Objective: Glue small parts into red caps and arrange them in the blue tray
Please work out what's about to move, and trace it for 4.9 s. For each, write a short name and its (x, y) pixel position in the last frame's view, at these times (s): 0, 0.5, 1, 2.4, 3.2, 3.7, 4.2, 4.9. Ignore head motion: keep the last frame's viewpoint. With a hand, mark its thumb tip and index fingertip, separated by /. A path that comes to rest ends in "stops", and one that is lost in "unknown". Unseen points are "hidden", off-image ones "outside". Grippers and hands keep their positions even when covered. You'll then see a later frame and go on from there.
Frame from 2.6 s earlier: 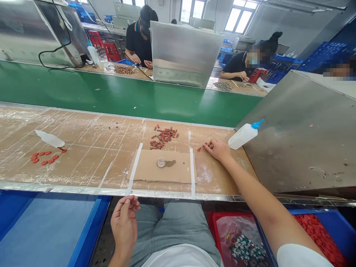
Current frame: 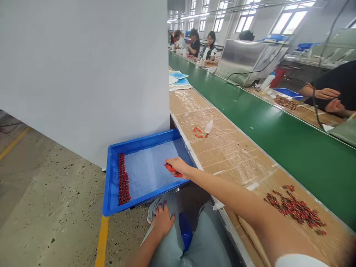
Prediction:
bunch of red capped parts: (173, 170) (151, 166) hidden hidden hidden hidden hidden hidden
red capped part: hidden hidden hidden hidden (143, 166) (142, 166) (132, 164) (128, 166)
left hand: (172, 214)/(166, 202) (153, 209)/(145, 209) (153, 208)/(146, 207) (149, 207)/(144, 208) stops
right hand: (165, 159)/(171, 167) (148, 165)/(152, 166) (147, 166)/(152, 167) (128, 169)/(128, 168) (142, 168)/(143, 169) (140, 167)/(142, 167) (130, 166)/(132, 165) (127, 167)/(128, 168)

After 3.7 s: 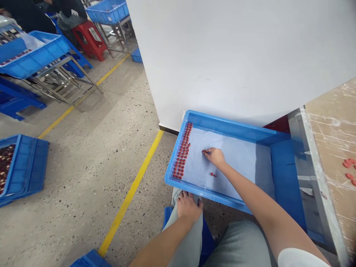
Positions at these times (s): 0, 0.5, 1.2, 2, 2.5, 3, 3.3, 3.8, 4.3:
red capped part: (206, 151) (197, 142) (192, 142) (190, 144) (191, 145) (191, 145) hidden hidden hidden
right hand: (205, 152)/(204, 151) (195, 143)/(196, 143) (192, 143)/(191, 143) (188, 145)/(190, 149) (188, 146)/(190, 148) (187, 145)/(191, 149) (204, 143)/(206, 146) (226, 166)/(226, 162) (223, 159)/(224, 158)

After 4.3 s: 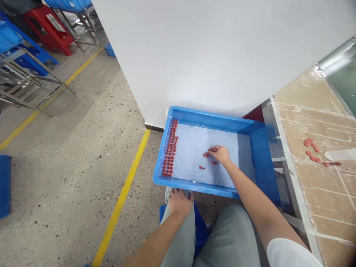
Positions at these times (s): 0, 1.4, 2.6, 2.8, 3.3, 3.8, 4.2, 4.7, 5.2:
red capped part: (212, 150) (180, 135) hidden hidden hidden hidden hidden hidden hidden
red capped part: (206, 155) (206, 155) (206, 155) (206, 155) (202, 153) (190, 141) (189, 138) (180, 131) (180, 132)
right hand: (209, 152)/(210, 151) (180, 137)/(178, 133) (191, 137)/(189, 135) (203, 149)/(203, 146) (201, 154)/(200, 155) (190, 145)/(187, 139) (187, 140)/(187, 137) (180, 133)/(178, 129) (179, 133)/(178, 128)

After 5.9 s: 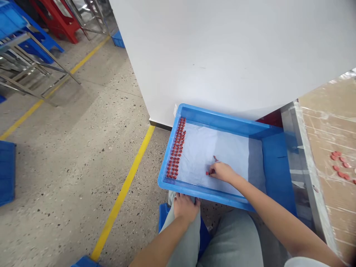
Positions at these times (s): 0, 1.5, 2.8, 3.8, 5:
red capped part: (210, 172) (202, 147) (189, 129) hidden hidden
right hand: (211, 176)/(211, 175) (200, 151)/(199, 147) (188, 131)/(187, 127) (215, 160)/(215, 158) (216, 163)/(216, 163)

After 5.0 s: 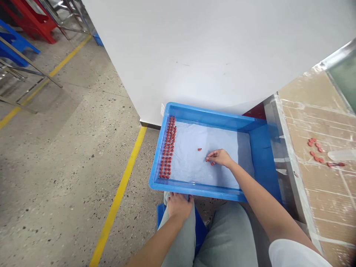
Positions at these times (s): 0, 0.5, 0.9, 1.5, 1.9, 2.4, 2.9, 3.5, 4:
red capped part: (213, 163) (214, 163) (218, 159) (218, 151) (219, 150) (210, 140) (190, 128) (179, 124) (178, 124)
right hand: (207, 159)/(208, 159) (213, 163)/(218, 165) (215, 163)/(217, 161) (213, 153)/(215, 151) (214, 151)/(217, 148) (206, 141)/(209, 139) (188, 131)/(187, 127) (178, 127)/(177, 123) (177, 127)/(177, 122)

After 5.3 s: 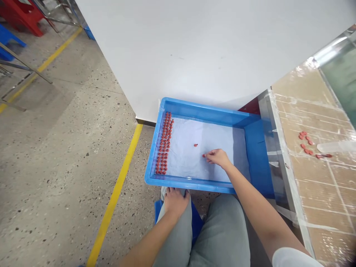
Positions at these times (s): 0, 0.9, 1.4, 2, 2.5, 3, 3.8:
red capped part: (205, 156) (200, 177) (202, 181) (208, 185) (215, 194) (220, 200) (268, 180)
left hand: (186, 191)/(178, 190) (201, 185)/(200, 173) (203, 187)/(201, 176) (207, 193)/(206, 183) (213, 204)/(214, 193) (217, 209)/(221, 201) (211, 207)/(213, 198)
right hand: (204, 157)/(206, 157) (210, 182)/(207, 178) (215, 190)/(211, 183) (220, 193)/(217, 185) (230, 201)/(227, 191) (235, 207)/(237, 196) (290, 190)/(295, 181)

